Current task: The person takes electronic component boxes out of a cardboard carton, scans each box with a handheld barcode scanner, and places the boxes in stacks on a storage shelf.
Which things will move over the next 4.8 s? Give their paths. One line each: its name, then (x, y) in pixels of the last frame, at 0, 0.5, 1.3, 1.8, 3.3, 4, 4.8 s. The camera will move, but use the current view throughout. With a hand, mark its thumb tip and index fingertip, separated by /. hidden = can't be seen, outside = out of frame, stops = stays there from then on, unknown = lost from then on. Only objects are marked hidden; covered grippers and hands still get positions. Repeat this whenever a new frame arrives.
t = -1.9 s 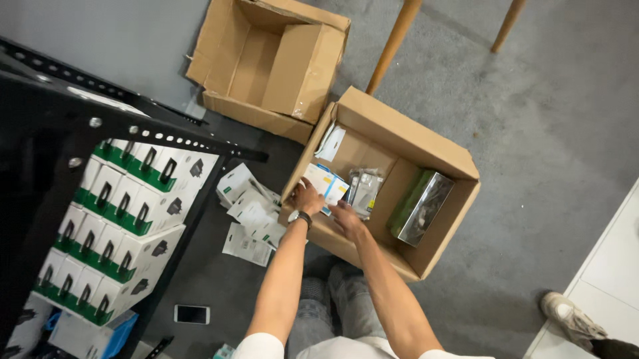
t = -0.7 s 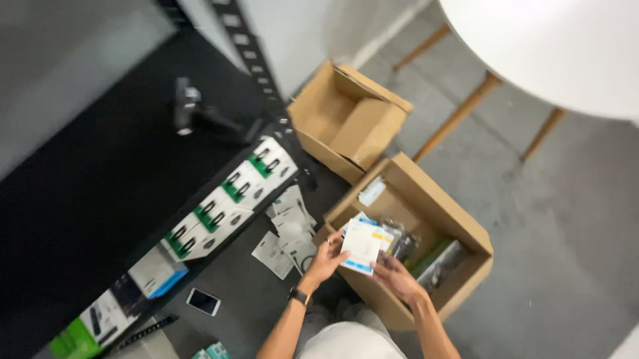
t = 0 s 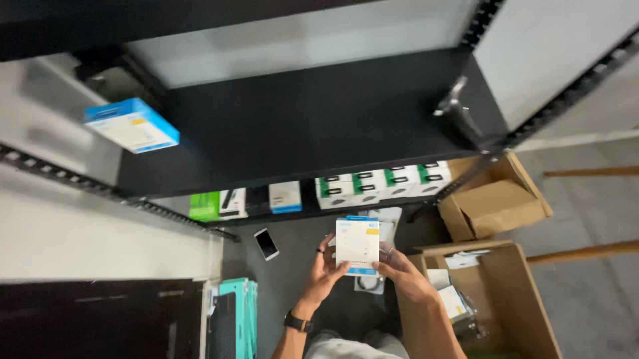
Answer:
white and blue charger box: (357, 244) (314, 231) (303, 204) (288, 205) (291, 220) (309, 209) (298, 203)
left hand: (347, 260)/(333, 231) (302, 249)/(293, 222) (252, 227)/(271, 201) (287, 248)/(265, 209) (286, 226)/(276, 216) (315, 218)/(288, 190) (307, 222)/(292, 192)
right hand: (373, 259)/(367, 240) (331, 252)/(325, 229) (317, 210)/(321, 173) (301, 192)/(302, 165) (324, 180)/(318, 195) (316, 231)/(308, 204) (311, 211)/(315, 164)

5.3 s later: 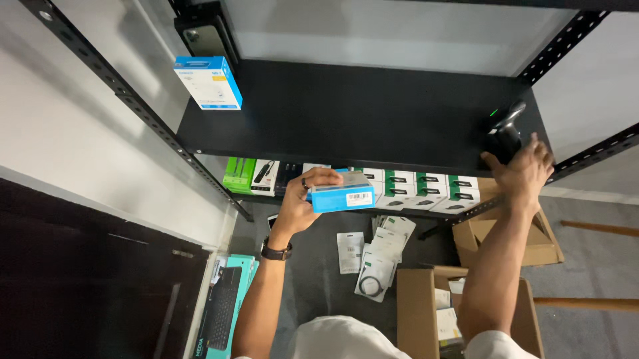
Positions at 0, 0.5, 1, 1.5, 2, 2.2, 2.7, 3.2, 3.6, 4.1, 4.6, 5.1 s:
white and blue charger box: (341, 192) (341, 185) (342, 186) (345, 187) (344, 188) (343, 190) (342, 189) (345, 191) (348, 188) (333, 168) (257, 129) (238, 102)
black handheld barcode scanner: (508, 132) (493, 141) (391, 221) (396, 234) (423, 210) (491, 145) (511, 130) (511, 131) (500, 142) stops
left hand: (341, 201)/(340, 182) (336, 191)/(337, 178) (340, 190)/(340, 177) (340, 192)/(340, 177) (344, 195)/(343, 178) (343, 198)/(341, 181) (339, 198)/(338, 183) (343, 199)/(343, 182) (351, 195)/(351, 184) (322, 183)/(327, 157) (238, 163)/(218, 141) (212, 129)/(186, 111)
right hand: (486, 152)/(539, 131) (474, 160)/(484, 163) (393, 244)/(373, 239) (399, 261)/(377, 252) (418, 238)/(415, 223) (469, 160)/(492, 156) (495, 136)/(520, 132) (491, 144)/(524, 130) (410, 185)/(392, 171) (357, 180)/(348, 156) (265, 149)/(264, 118) (236, 121)/(245, 106)

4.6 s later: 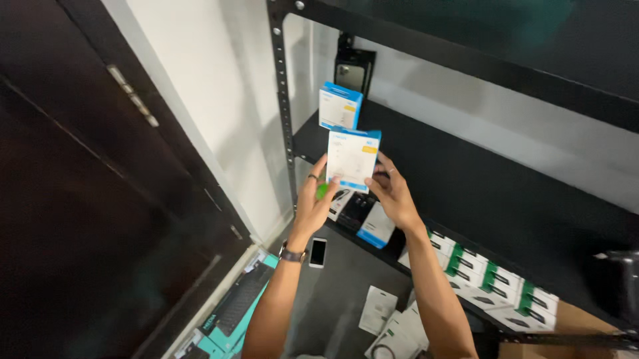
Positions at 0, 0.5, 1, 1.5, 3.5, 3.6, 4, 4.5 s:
white and blue charger box: (352, 159) (336, 127) (337, 121) (337, 121) (321, 127) stops
left hand: (339, 180)/(330, 156) (325, 145)/(311, 123) (330, 139)/(316, 116) (329, 136)/(314, 112) unknown
right hand: (365, 179)/(374, 152) (344, 145)/(357, 136) (345, 146)/(356, 131) (345, 147)/(357, 130) outside outside outside outside

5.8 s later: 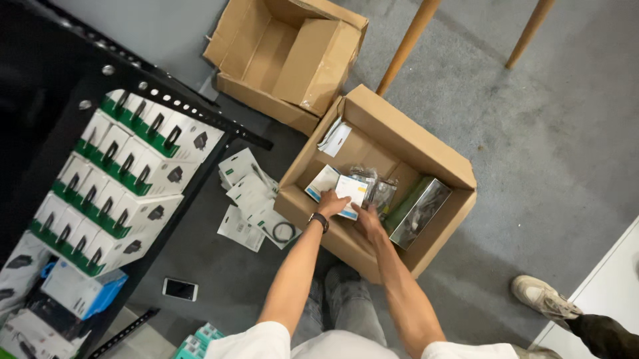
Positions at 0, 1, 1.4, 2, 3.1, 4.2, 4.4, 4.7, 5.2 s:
white and blue charger box: (349, 194) (198, 258) (131, 295) (82, 310) (19, 331) outside outside outside outside
black handheld barcode scanner: outside outside outside outside (19, 326) outside outside outside outside
left hand: (353, 199)/(334, 193) (186, 291)/(169, 265) (110, 345)/(96, 310) outside/(38, 336) outside outside outside outside outside
right hand: (344, 202)/(357, 203) (201, 274)/(197, 251) (135, 314)/(128, 283) outside outside outside outside outside outside

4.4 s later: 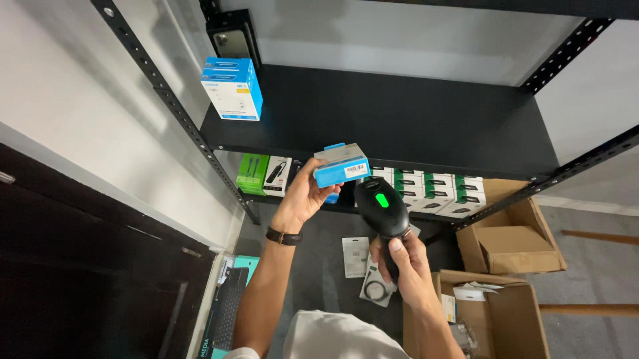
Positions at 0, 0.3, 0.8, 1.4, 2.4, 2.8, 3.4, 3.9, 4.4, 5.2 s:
white and blue charger box: (340, 165) (339, 163) (339, 157) (320, 140) (296, 177) (299, 178) (305, 176) (304, 173) (306, 185) (366, 201)
black handheld barcode scanner: (384, 219) (383, 215) (377, 200) (363, 173) (328, 215) (337, 210) (343, 207) (345, 213) (393, 206) (509, 131)
left hand: (324, 162)/(337, 164) (322, 158)/(336, 162) (325, 149)/(332, 158) (308, 133)/(314, 145) (282, 169)/(286, 180) (285, 170)/(291, 181) (290, 168)/(296, 180) (291, 168)/(296, 180) (296, 182)/(303, 192) (352, 207)/(356, 190)
right hand: (392, 239)/(380, 243) (392, 235)/(372, 233) (385, 210)/(364, 216) (374, 184)/(354, 187) (337, 228)/(318, 231) (346, 221)/(327, 225) (354, 218)/(335, 226) (357, 223)/(337, 227) (396, 222)/(388, 220) (494, 147)/(517, 144)

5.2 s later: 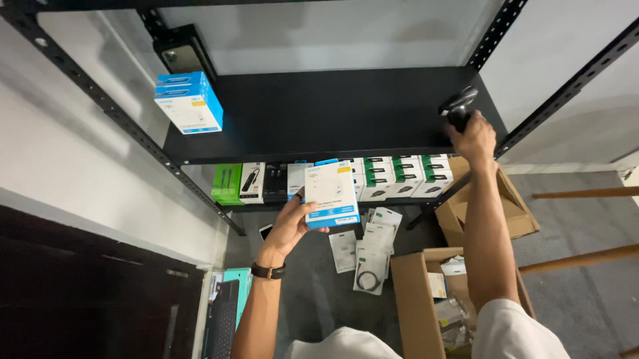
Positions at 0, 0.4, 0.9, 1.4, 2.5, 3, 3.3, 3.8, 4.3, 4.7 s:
white and blue charger box: (330, 194) (362, 178) (314, 161) (208, 141) (186, 121) (186, 122) (186, 121) (185, 121) (186, 121) (191, 127)
black handheld barcode scanner: (458, 110) (451, 108) (439, 114) stops
left hand: (316, 202)/(320, 185) (351, 190)/(348, 168) (305, 182)/(296, 156) (210, 157)/(189, 140) (192, 138)/(162, 127) (192, 138)/(161, 130) (191, 137)/(160, 128) (185, 134)/(160, 128) (191, 135)/(159, 129) (252, 240)/(224, 226)
right hand: (448, 126)/(468, 120) (441, 126)/(462, 117) (406, 117)/(431, 92) (223, 154)/(230, 126) (196, 141)/(211, 112) (195, 145)/(208, 104) (193, 145)/(206, 105) (197, 141)/(217, 103) (203, 143)/(223, 105) (300, 248)/(295, 229)

